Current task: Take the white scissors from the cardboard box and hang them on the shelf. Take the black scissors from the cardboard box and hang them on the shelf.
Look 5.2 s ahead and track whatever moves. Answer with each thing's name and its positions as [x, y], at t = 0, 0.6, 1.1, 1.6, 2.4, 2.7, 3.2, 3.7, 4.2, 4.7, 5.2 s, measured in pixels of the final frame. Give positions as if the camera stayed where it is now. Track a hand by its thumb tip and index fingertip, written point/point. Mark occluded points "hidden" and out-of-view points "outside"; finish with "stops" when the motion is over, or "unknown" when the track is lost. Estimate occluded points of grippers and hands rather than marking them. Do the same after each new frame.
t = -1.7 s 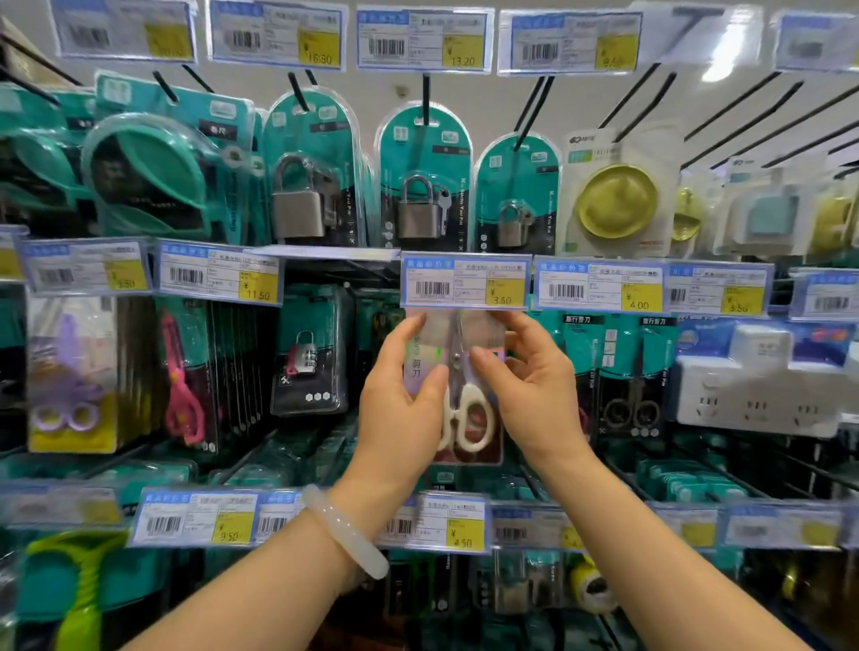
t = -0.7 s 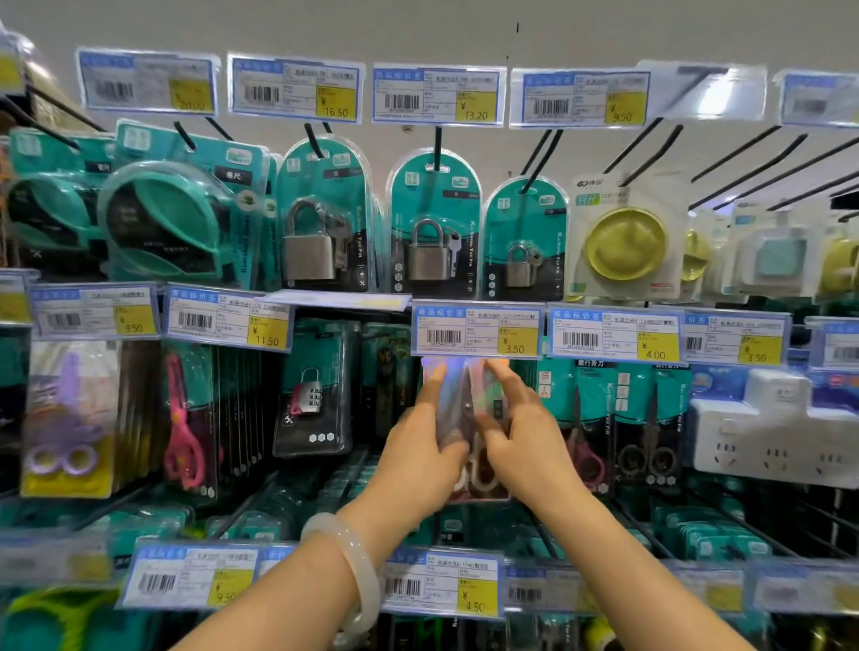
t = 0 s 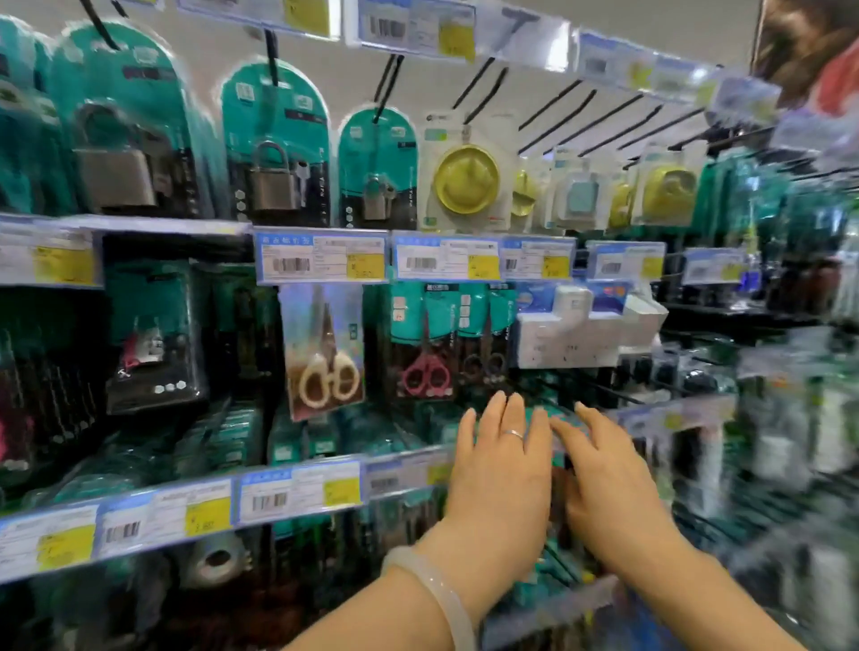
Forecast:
black scissors pack: hidden hidden hidden outside outside outside outside outside [823, 499] [701, 537] [643, 540]
black scissors pack: hidden hidden hidden hidden hidden hidden outside outside outside [724, 523] [651, 485]
left hand: [527, 521]/[523, 424] outside outside outside outside outside outside outside [818, 496]/[806, 484] [687, 533]/[690, 523] [631, 540]/[629, 528]
right hand: [563, 502]/[552, 437] outside outside outside outside outside outside outside outside [718, 516]/[716, 509] [642, 471]/[641, 467]

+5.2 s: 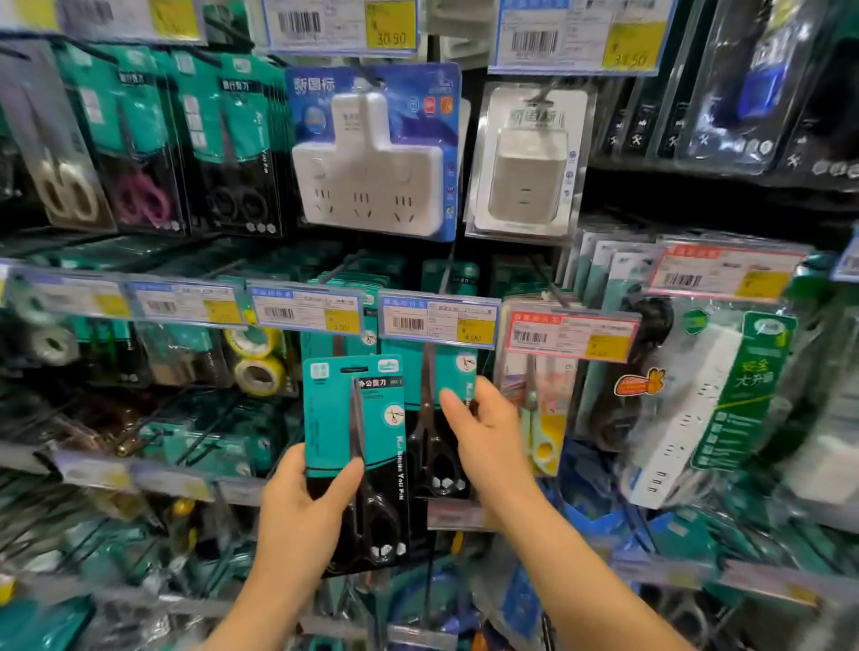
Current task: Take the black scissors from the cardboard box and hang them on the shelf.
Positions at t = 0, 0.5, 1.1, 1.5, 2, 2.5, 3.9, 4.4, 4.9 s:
black scissors pack: [357, 460] [346, 466] [359, 462] [369, 458] [400, 449] [432, 403] hidden hidden hidden
black scissors pack: [436, 409] [426, 407] [438, 410] [440, 379] hidden hidden hidden hidden hidden
left hand: [360, 457]/[352, 442] [350, 461]/[340, 446] [359, 457]/[351, 443] [367, 452]/[359, 440] [396, 446]/[385, 429] [430, 394]/[424, 371] outside outside outside
right hand: [440, 391]/[429, 383] [433, 386]/[419, 380] [448, 392]/[440, 400] [456, 355]/[458, 351] [413, 430]/[428, 413] [441, 378]/[444, 339] outside outside outside

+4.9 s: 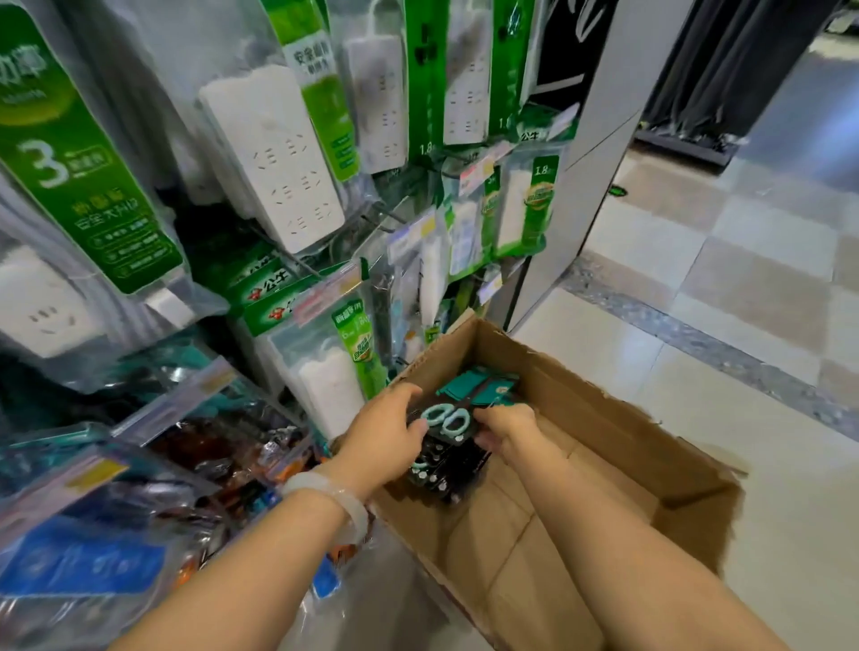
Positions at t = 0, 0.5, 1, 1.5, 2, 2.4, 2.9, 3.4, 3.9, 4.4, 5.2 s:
light blue scissors pack: [463, 403] [402, 393] [344, 421] [198, 510] hidden hidden hidden hidden hidden hidden hidden
black scissors pack: hidden [463, 411] [454, 413] [393, 412] hidden hidden hidden hidden hidden hidden hidden
left hand: [429, 414]/[421, 382] [405, 405]/[395, 393] [350, 417]/[341, 418] [188, 483]/[189, 497] unknown
right hand: [471, 415]/[480, 412] [471, 389]/[467, 397] [450, 397]/[485, 399] [403, 423]/[403, 404] unknown

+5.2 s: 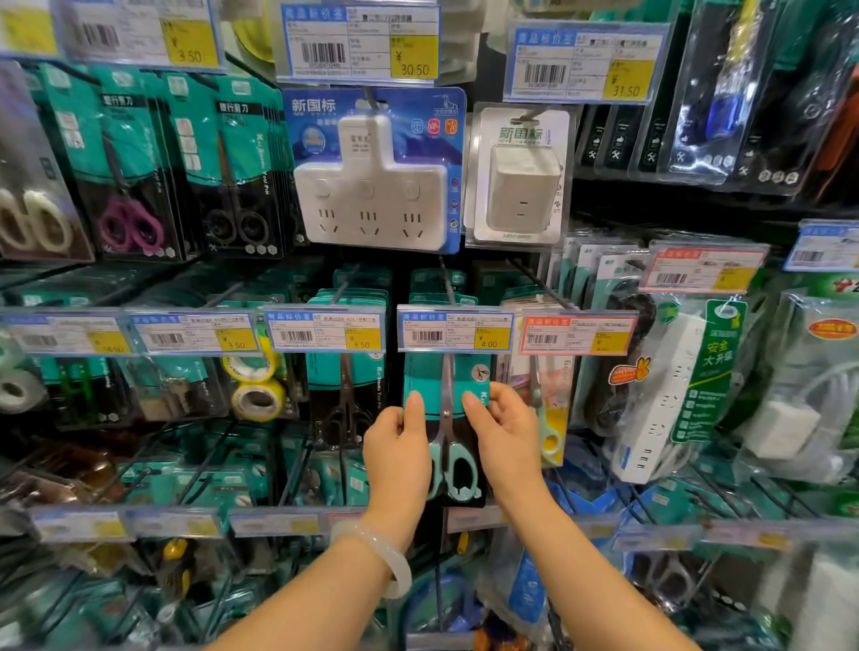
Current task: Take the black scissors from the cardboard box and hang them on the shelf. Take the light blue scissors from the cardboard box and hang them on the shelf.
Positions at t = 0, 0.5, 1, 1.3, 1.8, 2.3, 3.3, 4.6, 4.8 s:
light blue scissors pack: [446, 409] [442, 383] stops
black scissors pack: hidden hidden outside outside outside outside outside [577, 519] [447, 504]
light blue scissors pack: hidden hidden hidden hidden hidden hidden outside [747, 583] [553, 556]
left hand: [416, 391]/[410, 436] [440, 460]/[406, 407] outside/[679, 577] outside outside outside outside [574, 498]/[564, 491] [446, 484]/[442, 486]
right hand: [465, 395]/[462, 399] [460, 435]/[475, 406] outside/[724, 625] outside outside outside outside [668, 546]/[659, 522] [533, 509]/[526, 489]

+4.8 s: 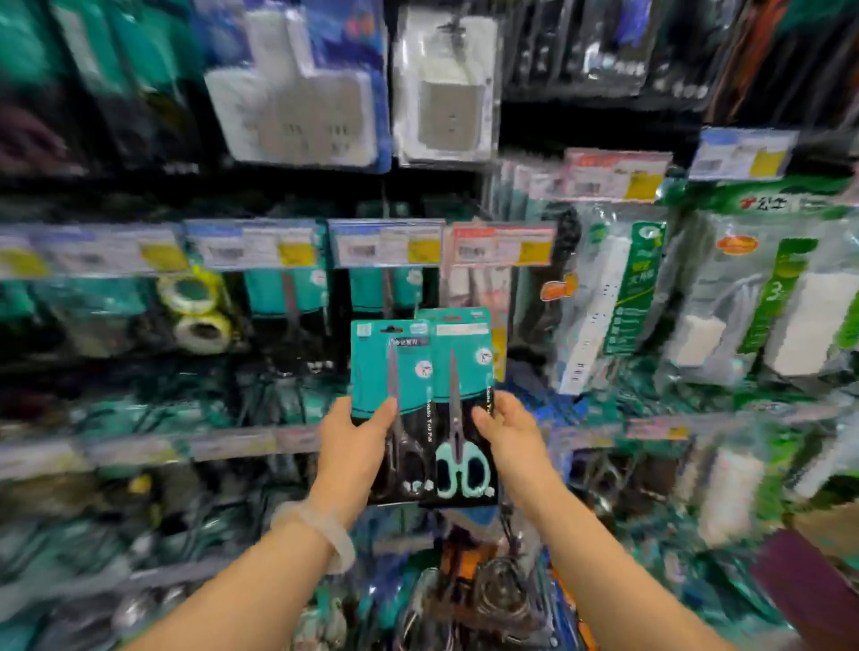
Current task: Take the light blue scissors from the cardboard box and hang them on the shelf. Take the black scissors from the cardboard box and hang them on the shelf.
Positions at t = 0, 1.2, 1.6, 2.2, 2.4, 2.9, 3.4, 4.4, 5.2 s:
black scissors pack: [392, 409] [308, 376] [298, 388] [330, 387] [366, 377] [388, 322] [394, 323] [389, 309] [391, 308]
light blue scissors pack: [456, 405] [367, 321] [356, 327] [370, 280] [370, 280] hidden hidden hidden hidden
left hand: [392, 394]/[388, 395] [304, 363]/[300, 362] [292, 375]/[286, 373] [327, 373]/[320, 371] [365, 369]/[333, 348] [387, 314]/[341, 262] [392, 317]/[348, 263] [396, 324]/[347, 272] [548, 457]/[557, 392]
right hand: [472, 412]/[465, 395] [410, 337]/[404, 341] [408, 333]/[408, 345] [393, 340]/[413, 312] [381, 375]/[394, 321] [404, 320]/[411, 264] [410, 322]/[419, 270] [408, 311]/[404, 274] [588, 466]/[583, 418]

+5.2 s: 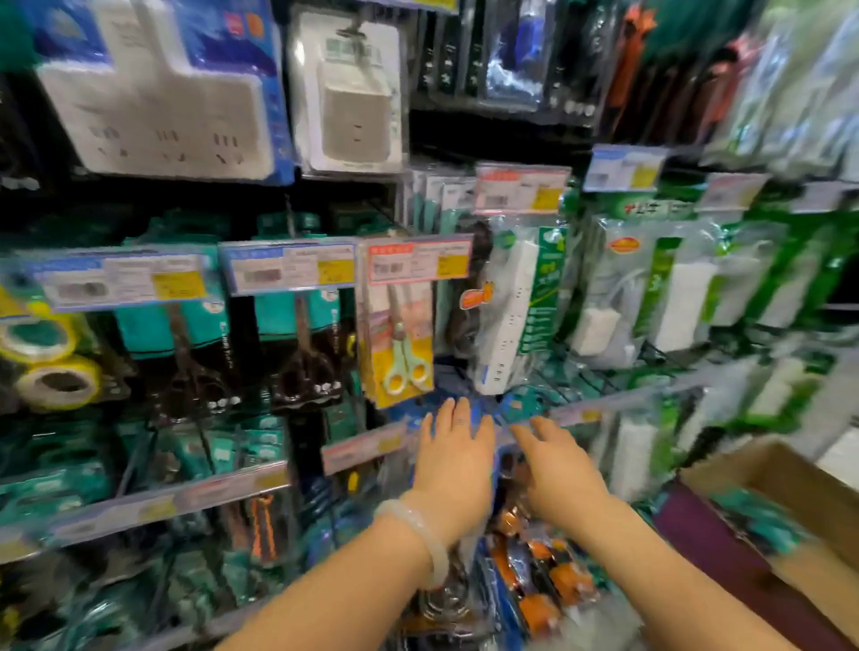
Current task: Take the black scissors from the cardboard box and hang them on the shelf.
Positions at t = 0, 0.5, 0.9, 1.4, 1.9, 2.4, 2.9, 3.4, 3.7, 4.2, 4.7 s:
black scissors pack: [754, 517] [754, 517] [752, 511] [764, 501] [762, 450] [706, 439] [702, 433] [597, 422] [411, 442] [228, 445] [238, 428]
black scissors pack: hidden hidden hidden hidden [788, 520] [748, 516] [789, 492] [692, 432] [492, 442] [317, 382] [312, 357]
left hand: [482, 465]/[485, 399] [685, 490]/[692, 444] [751, 481]/[745, 457] [767, 493]/[758, 469] [774, 454]/[748, 436] [716, 440]/[698, 428] [708, 428]/[693, 421] [604, 421]/[592, 416] [413, 440]/[409, 438] [230, 437]/[218, 439] [241, 424]/[225, 416]
right hand: [520, 467]/[511, 419] [717, 493]/[710, 470] [743, 507]/[757, 510] [758, 517]/[762, 515] [807, 470]/[799, 479] [737, 514]/[761, 526] [787, 495]/[784, 488] [675, 430]/[673, 420] [487, 431]/[476, 417] [326, 353]/[310, 345] [322, 322]/[311, 330]

